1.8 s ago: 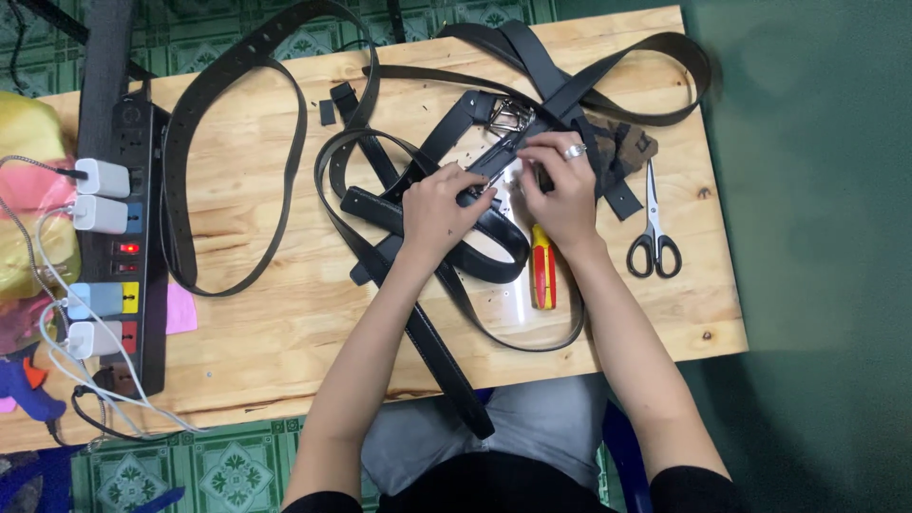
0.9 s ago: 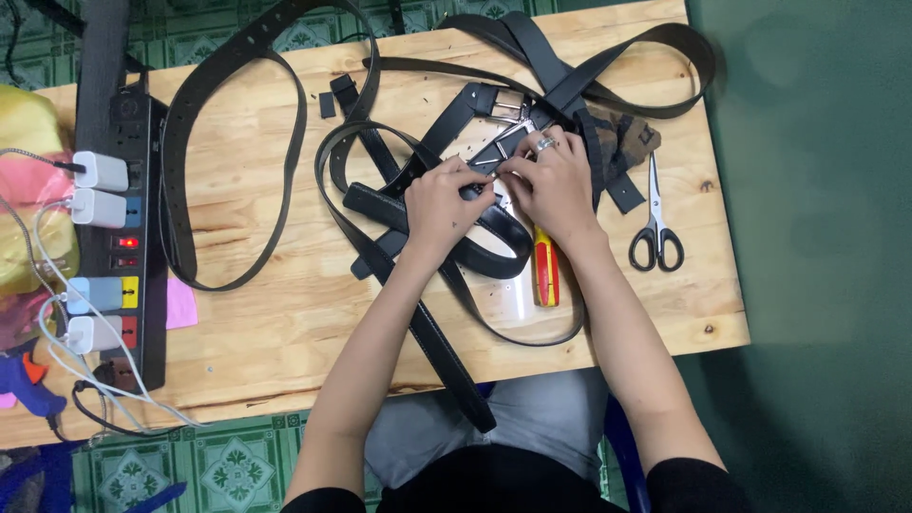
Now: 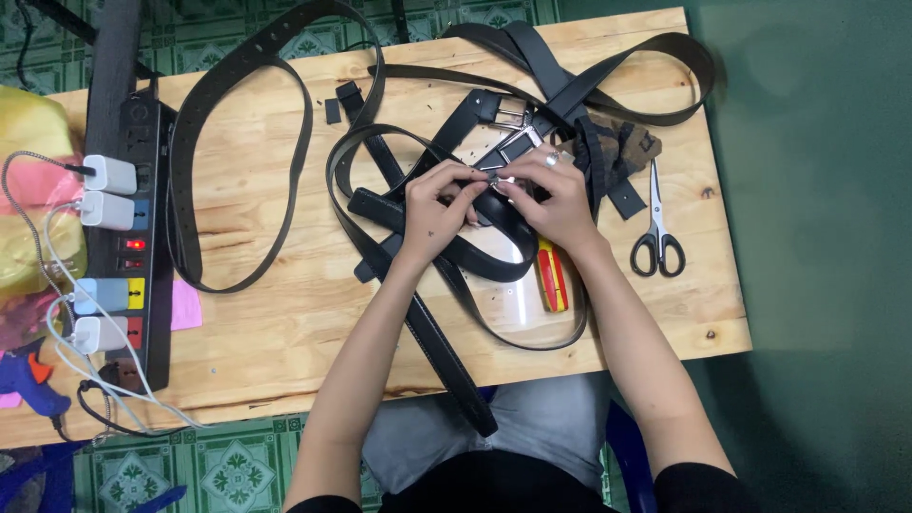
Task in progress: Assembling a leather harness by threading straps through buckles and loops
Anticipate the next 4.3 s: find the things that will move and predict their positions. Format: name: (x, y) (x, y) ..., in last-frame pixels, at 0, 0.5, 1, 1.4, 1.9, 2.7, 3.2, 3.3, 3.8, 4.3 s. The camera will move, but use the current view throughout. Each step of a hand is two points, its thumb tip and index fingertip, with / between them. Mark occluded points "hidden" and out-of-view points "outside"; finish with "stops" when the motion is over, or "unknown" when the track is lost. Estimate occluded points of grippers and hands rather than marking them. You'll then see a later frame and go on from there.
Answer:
right hand: (498, 177)/(496, 176) (508, 172)/(507, 174) (497, 178)/(495, 178) (497, 182)/(492, 184) (498, 182)/(496, 186) (521, 164)/(515, 169) (538, 155)/(531, 159) (523, 160)/(519, 161) (518, 167)/(512, 166) (524, 169)/(517, 170)

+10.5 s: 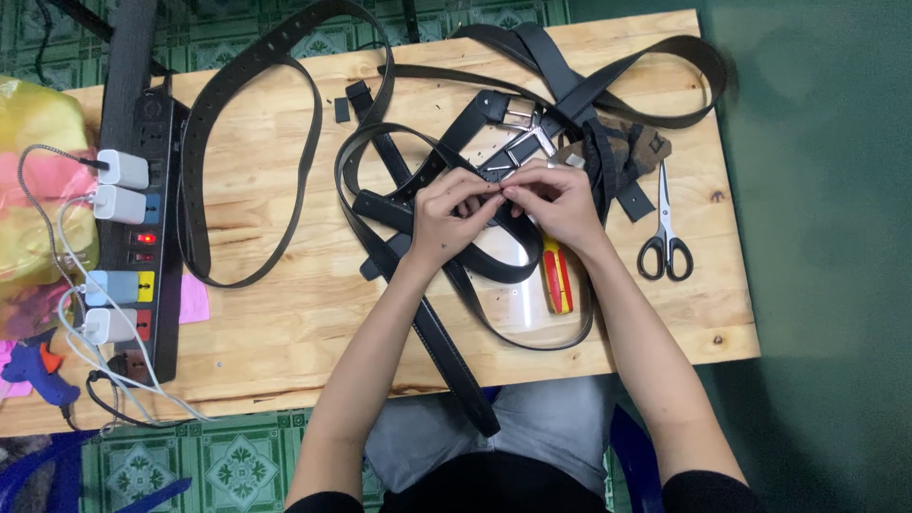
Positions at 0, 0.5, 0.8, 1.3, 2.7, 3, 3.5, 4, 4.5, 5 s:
left hand: (500, 191)/(503, 183) (493, 188)/(496, 186) (497, 188)/(503, 184) (497, 188)/(502, 184) (494, 185)/(495, 183) (493, 182)/(490, 179) (479, 177)/(482, 159) (497, 191)/(497, 184) (492, 190)/(496, 174) (491, 188)/(497, 177)

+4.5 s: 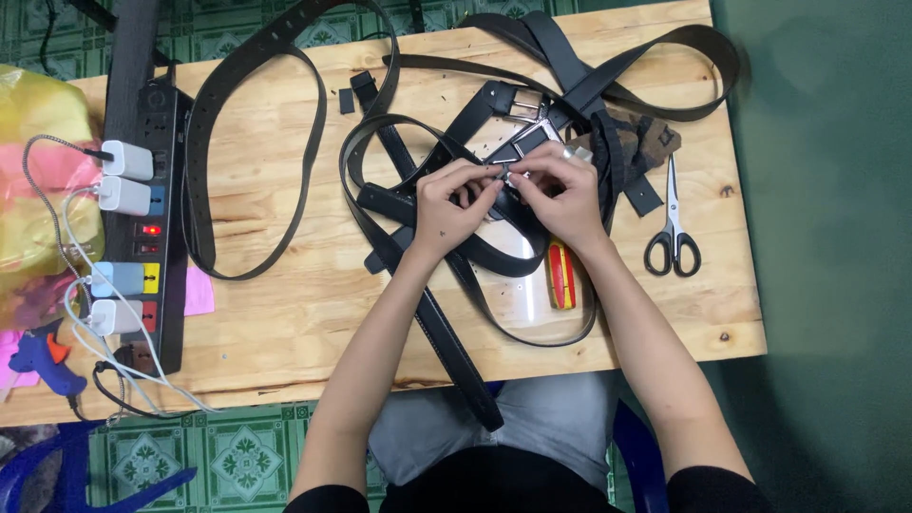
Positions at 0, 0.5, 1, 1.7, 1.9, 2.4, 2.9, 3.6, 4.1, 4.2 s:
right hand: (514, 172)/(512, 165) (508, 176)/(510, 171) (507, 180)/(508, 175) (509, 181)/(511, 182) (505, 185)/(511, 188) (514, 171)/(512, 175) (508, 178)/(509, 173) (508, 182)/(511, 184) (512, 185)/(516, 191) (513, 184)/(517, 189)

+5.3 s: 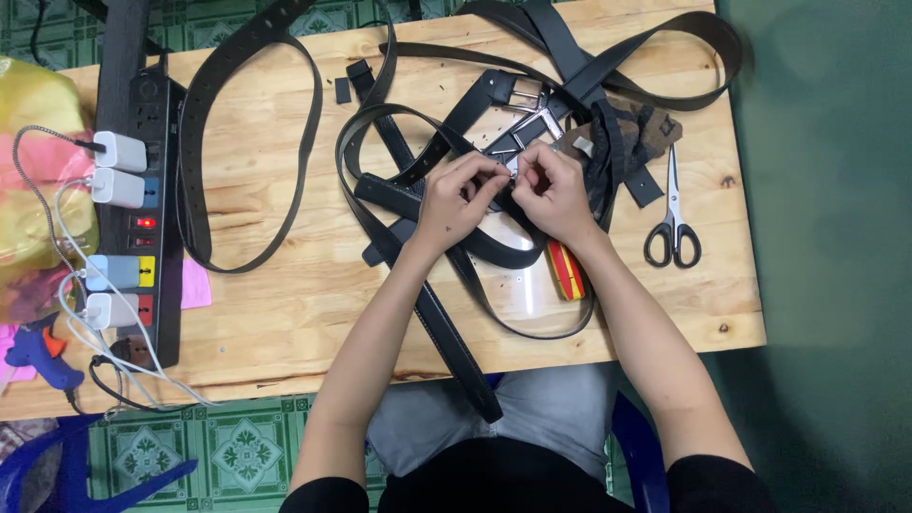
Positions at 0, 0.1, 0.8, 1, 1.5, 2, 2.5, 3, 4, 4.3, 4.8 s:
right hand: (513, 178)/(523, 178) (513, 178)/(522, 178) (512, 167)/(515, 164) (511, 169)/(510, 167) (505, 172)/(508, 169) (504, 176)/(510, 181) (507, 176)/(513, 177) (502, 182)/(512, 183) (514, 180)/(521, 183) (513, 169)/(518, 171) (504, 173)/(508, 160)

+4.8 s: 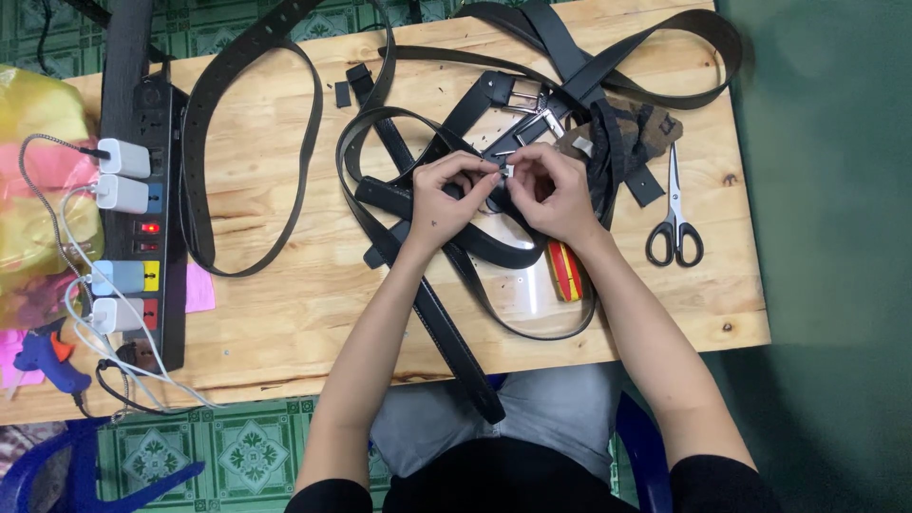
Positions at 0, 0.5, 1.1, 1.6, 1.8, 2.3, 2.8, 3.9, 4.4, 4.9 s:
black-handled scissors: (674, 215) (674, 215) (674, 215) (672, 213) (675, 237) (703, 259) (747, 156) (566, 164) (546, 185) (517, 189)
small black leather piece: (503, 170) (498, 172) (502, 170) (486, 167) (486, 170) (486, 174) (486, 169) (487, 163) (481, 157) (483, 157)
left hand: (496, 173)/(498, 167) (493, 167)/(494, 153) (491, 173)/(495, 172) (484, 176)/(484, 151) (487, 176)/(472, 161) (487, 176)/(471, 173) (487, 173)/(477, 167) (487, 166)/(479, 159) (484, 161)/(477, 147) (482, 164)/(476, 148)
right hand: (504, 175)/(508, 162) (502, 177)/(505, 175) (523, 158)/(528, 162) (639, 253)/(685, 229) (640, 280)/(697, 260) (682, 301)/(704, 308) (677, 167)/(664, 187) (540, 182)/(557, 156) (527, 194)/(543, 168) (505, 216)/(523, 189)

